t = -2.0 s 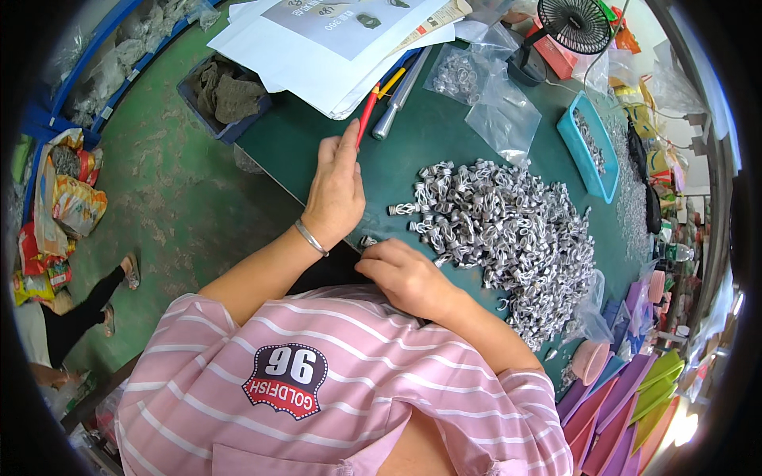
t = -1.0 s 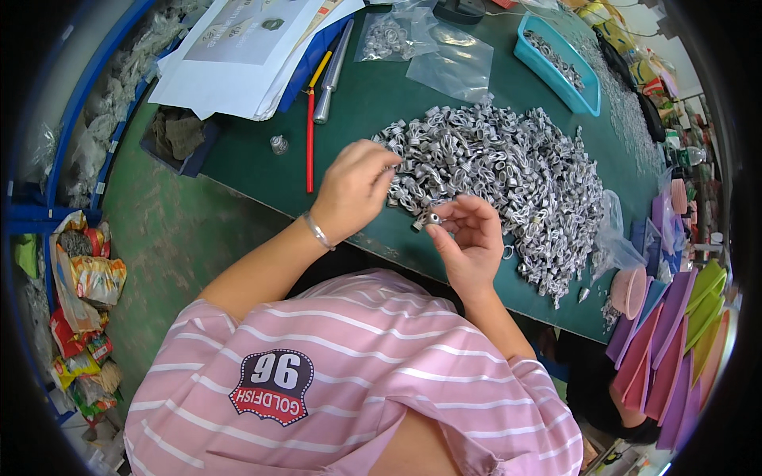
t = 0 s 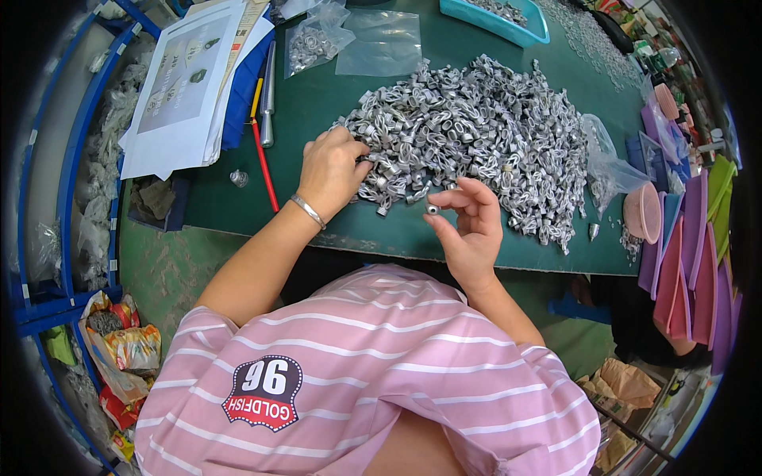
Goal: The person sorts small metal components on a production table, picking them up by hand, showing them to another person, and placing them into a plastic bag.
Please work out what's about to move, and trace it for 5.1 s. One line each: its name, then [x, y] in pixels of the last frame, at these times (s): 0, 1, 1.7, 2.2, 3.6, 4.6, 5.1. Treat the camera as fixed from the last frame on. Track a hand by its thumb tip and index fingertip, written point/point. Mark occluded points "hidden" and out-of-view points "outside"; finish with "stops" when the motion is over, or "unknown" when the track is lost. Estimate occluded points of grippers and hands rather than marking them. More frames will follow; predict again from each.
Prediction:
silver looped metal component: [432, 209] [422, 184] hidden hidden hidden hidden hidden
left hand: [365, 166]/[364, 154] [390, 200]/[382, 165] [394, 198]/[396, 187] [392, 204]/[395, 194] [377, 209]/[371, 189] [336, 220]/[337, 212] [338, 221]/[340, 212]
right hand: [429, 218]/[456, 180] [423, 188]/[428, 178] [406, 182]/[415, 175] [405, 185]/[416, 172] [413, 194]/[400, 191] [559, 16]/[551, 16] [599, 147]/[598, 143]

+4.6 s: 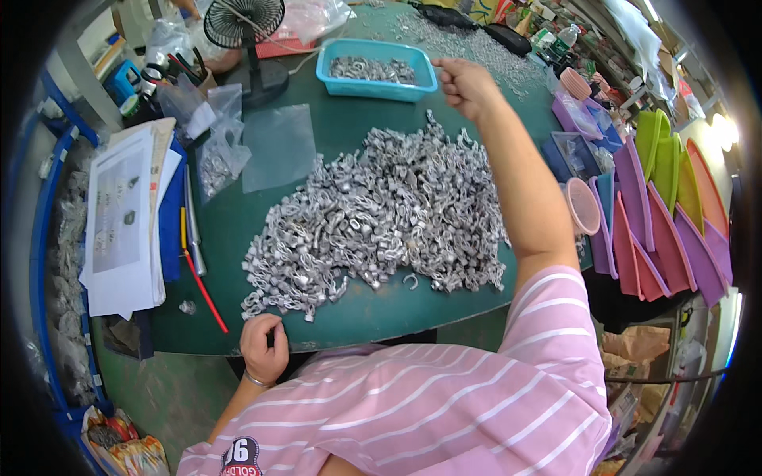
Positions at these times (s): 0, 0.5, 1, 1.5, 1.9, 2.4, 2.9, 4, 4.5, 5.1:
round silver metal cap: [187, 307] [187, 307] [187, 307] [187, 307] [187, 307] [189, 307] [547, 255] hidden hidden hidden
shiny metal ring: hidden hidden [453, 168] [438, 182] [250, 249] [443, 252] [548, 249] hidden [529, 271] [529, 271]
left hand: [278, 327]/[275, 321] [279, 328]/[278, 322] [278, 328]/[277, 321] [284, 327]/[282, 321] [292, 325]/[289, 320] [292, 326]/[289, 320] [288, 327]/[288, 323] [291, 312]/[286, 302] [290, 313]/[282, 306] [310, 324]/[290, 306]
right hand: [430, 61]/[423, 64] [510, 165]/[509, 161] [456, 174]/[460, 166] [440, 190]/[447, 150] [269, 225]/[265, 209] [196, 294]/[192, 288] [555, 224]/[548, 232] [516, 232]/[527, 222] [299, 303]/[288, 273] [346, 316]/[335, 307]

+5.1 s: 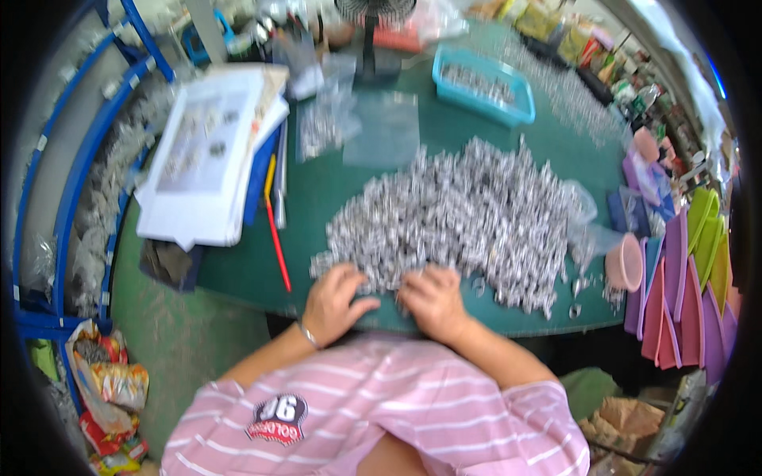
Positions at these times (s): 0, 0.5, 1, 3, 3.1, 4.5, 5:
left hand: [375, 303]/[362, 281] [381, 289]/[376, 281] [395, 311]/[400, 293] [376, 310]/[374, 298] [376, 310]/[374, 298] [385, 304]/[381, 299] [390, 300]/[384, 297]
right hand: [411, 305]/[404, 293] [413, 269]/[409, 256] [393, 253]/[393, 247] [516, 189]/[502, 196] [510, 185]/[496, 194] [341, 117]/[337, 103] [334, 118]/[339, 116]

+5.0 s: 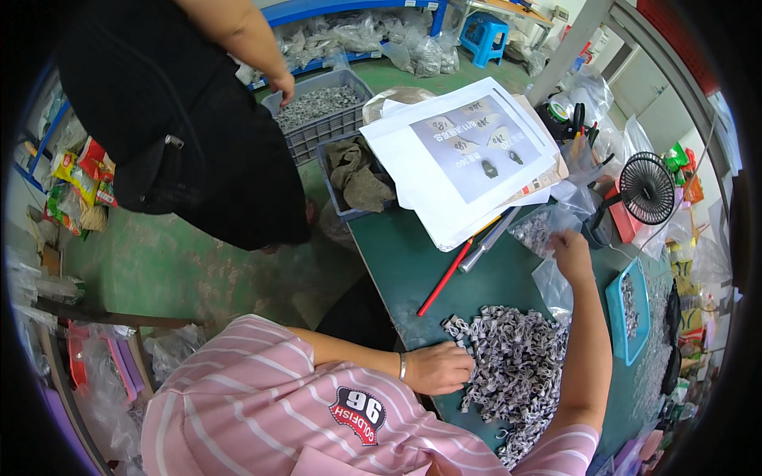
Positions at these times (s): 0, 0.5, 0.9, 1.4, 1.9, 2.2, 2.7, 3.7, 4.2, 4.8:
C-shaped metal ring: [503, 432] [503, 432] [503, 432] [503, 432] hidden hidden hidden [490, 444] outside outside
empty clear plastic bag: [554, 287] [558, 277] [572, 265] [573, 286] stops
left hand: [458, 386]/[458, 381] [456, 385]/[457, 380] [454, 382]/[456, 378] [453, 384]/[467, 374] [511, 380]/[549, 352] [525, 361]/[555, 339] [469, 388]/[485, 387] [470, 404]/[478, 408] [455, 384]/[464, 388] [449, 384]/[458, 387]
right hand: [553, 236]/[554, 237] [558, 294]/[568, 278] [565, 288]/[566, 287] [562, 327]/[568, 314] [498, 423]/[514, 411] [465, 423]/[477, 416] [493, 407]/[500, 402] [486, 442]/[501, 446] outside outside

